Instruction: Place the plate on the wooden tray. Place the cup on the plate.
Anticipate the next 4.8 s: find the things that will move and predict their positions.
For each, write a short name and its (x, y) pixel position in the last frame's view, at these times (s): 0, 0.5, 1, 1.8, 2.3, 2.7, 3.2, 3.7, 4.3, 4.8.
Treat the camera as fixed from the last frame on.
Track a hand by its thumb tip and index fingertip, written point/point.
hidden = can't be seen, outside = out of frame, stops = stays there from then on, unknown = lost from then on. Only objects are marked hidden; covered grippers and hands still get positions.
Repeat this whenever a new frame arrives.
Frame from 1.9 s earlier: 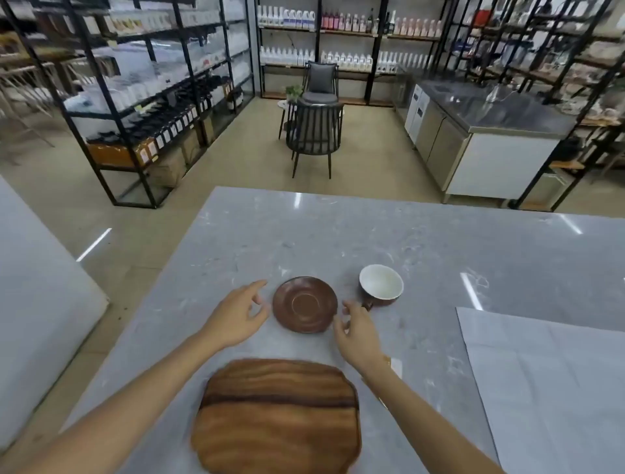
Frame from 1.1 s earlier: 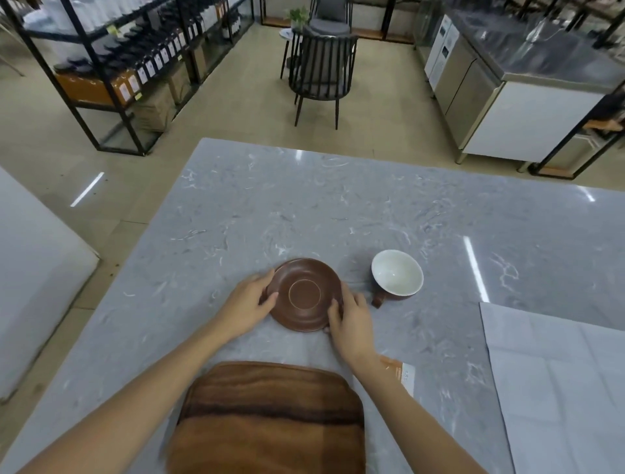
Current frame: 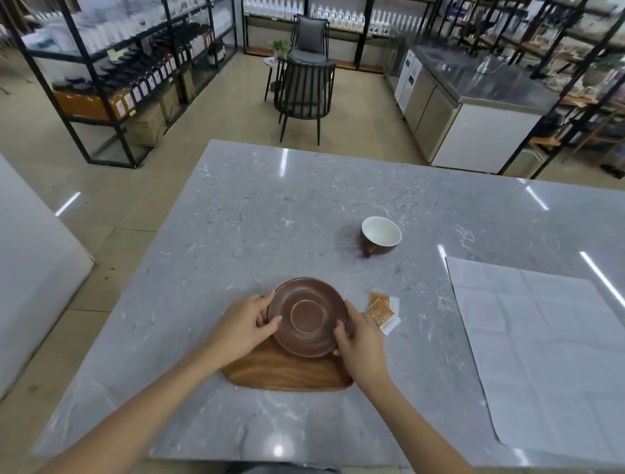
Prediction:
brown saucer plate: (308, 317) (307, 338) (306, 338) (305, 336) (304, 337) (302, 346) stops
left hand: (280, 316)/(278, 282) (279, 335)/(272, 299) (278, 337)/(270, 302) (274, 337)/(268, 306) (274, 320)/(270, 300) (306, 254)/(310, 240) (346, 234)/(361, 202) (361, 242)/(384, 218) (365, 251)/(380, 220) (363, 260)/(377, 226)
right hand: (341, 322)/(336, 300) (340, 341)/(344, 318) (339, 341)/(347, 318) (337, 341)/(344, 317) (343, 335)/(345, 316) (385, 271)/(381, 269) (369, 253)/(369, 254) (370, 257)/(366, 254) (381, 260)/(378, 259) (381, 272)/(378, 272)

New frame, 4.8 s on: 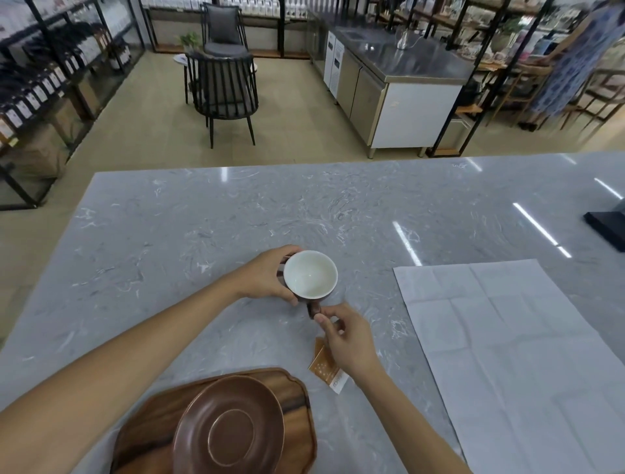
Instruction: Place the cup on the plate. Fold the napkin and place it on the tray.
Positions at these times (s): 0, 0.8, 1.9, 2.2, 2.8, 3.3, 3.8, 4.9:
brown cup with white interior: (311, 277) (241, 380) (224, 441) (222, 448) (223, 444) (222, 446) (239, 447) (239, 447)
left hand: (295, 306)/(306, 258) (226, 430)/(234, 335) outside/(212, 397) outside/(200, 410) outside/(201, 411) outside/(200, 413) (247, 441)/(262, 416) outside/(499, 473)
right hand: (319, 316)/(316, 316) (261, 442)/(250, 460) outside outside/(254, 472) (245, 473)/(256, 410) (246, 473)/(259, 411) outside/(327, 438) outside/(572, 454)

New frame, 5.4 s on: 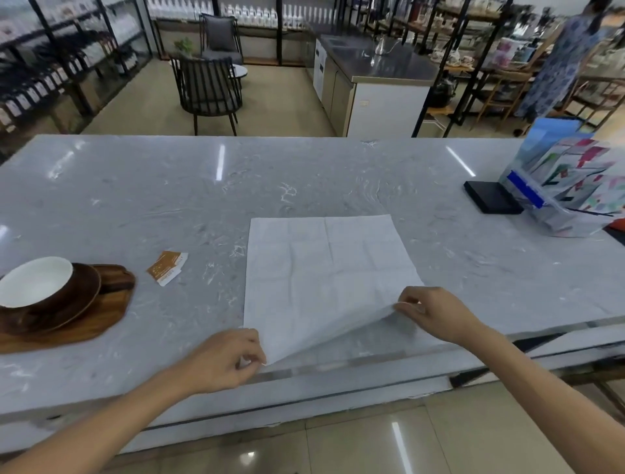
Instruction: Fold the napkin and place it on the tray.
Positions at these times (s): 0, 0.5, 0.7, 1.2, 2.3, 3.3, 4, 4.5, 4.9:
white napkin: (327, 279) (314, 212) (304, 185) (296, 216) (294, 284) (289, 293) stops
left hand: (259, 365)/(263, 371) (193, 155)/(196, 154) (158, 93)/(154, 88) (136, 94)/(129, 90) (181, 272)/(188, 269) (177, 332)/(184, 327) (243, 282)/(245, 266) (233, 265)/(229, 244) (287, 253)/(293, 241)
right hand: (398, 305)/(404, 311) (432, 177)/(427, 177) (449, 120)/(448, 123) (435, 100)/(431, 119) (396, 271)/(393, 270) (391, 337)/(386, 332) (354, 291)/(351, 275) (353, 275)/(363, 254) (378, 301)/(395, 295)

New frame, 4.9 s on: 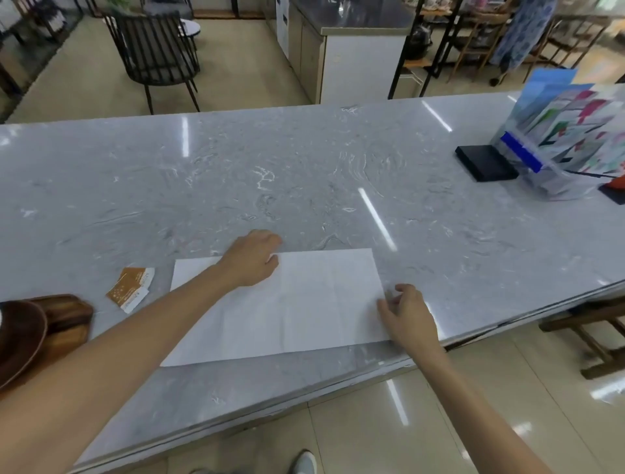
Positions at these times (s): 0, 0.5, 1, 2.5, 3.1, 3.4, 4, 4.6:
white napkin: (281, 303) (291, 309) (281, 293) (248, 268) (261, 317) (259, 284) (267, 286) (265, 285)
left hand: (273, 256)/(278, 240) (366, 272)/(374, 255) (348, 224)/(348, 226) (186, 293)/(197, 276) (198, 382)/(202, 367) (189, 256)/(190, 251) (213, 246)/(212, 242) (225, 260)/(215, 237)
right hand: (380, 301)/(397, 289) (375, 330)/(395, 319) (386, 287)/(385, 297) (346, 260)/(346, 260) (350, 338)/(348, 341) (321, 238)/(317, 239) (298, 235)/(301, 229) (281, 249)/(288, 225)

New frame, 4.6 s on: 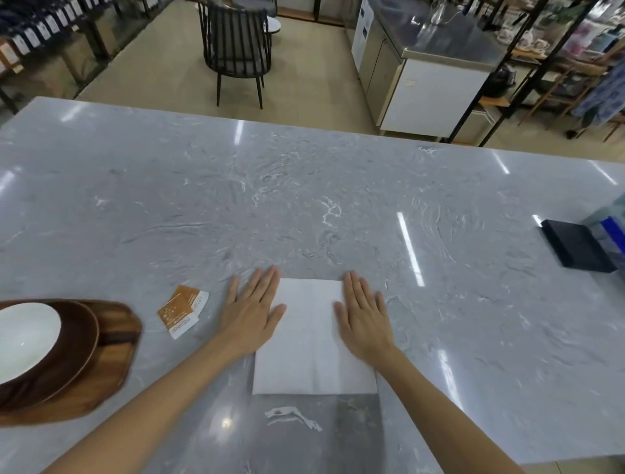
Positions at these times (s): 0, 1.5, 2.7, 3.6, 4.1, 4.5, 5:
white napkin: (313, 335) (324, 371) (322, 335) (317, 338) (309, 359) (310, 355) (309, 334)
left hand: (282, 303)/(274, 271) (267, 307)/(262, 305) (308, 314)/(331, 301) (270, 325)/(264, 300) (264, 361)/(273, 345) (268, 386)/(275, 363) (305, 405)/(307, 397)
right hand: (340, 302)/(350, 275) (413, 313)/(412, 317) (334, 310)/(334, 295) (392, 345)/(375, 301) (361, 361)/(359, 333) (364, 341)/(354, 322) (336, 291)/(331, 276)

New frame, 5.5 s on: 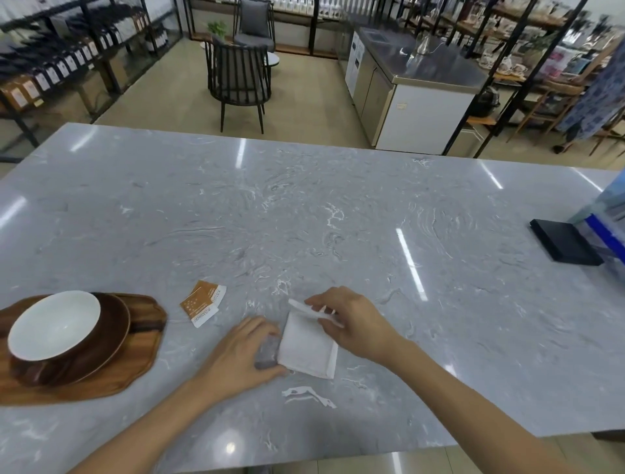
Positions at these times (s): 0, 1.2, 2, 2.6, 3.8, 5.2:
white napkin: (311, 340) (312, 346) (308, 347) (304, 364) (316, 385) (113, 437)
left hand: (287, 370)/(281, 336) (302, 350)/(306, 313) (286, 343)/(290, 327) (292, 377)/(298, 355) (309, 402)/(325, 379) (118, 418)/(104, 366)
right hand: (323, 318)/(310, 302) (319, 347)/(330, 317) (329, 350)/(325, 328) (330, 378)/(314, 355) (335, 390)/(341, 344) (117, 473)/(136, 415)

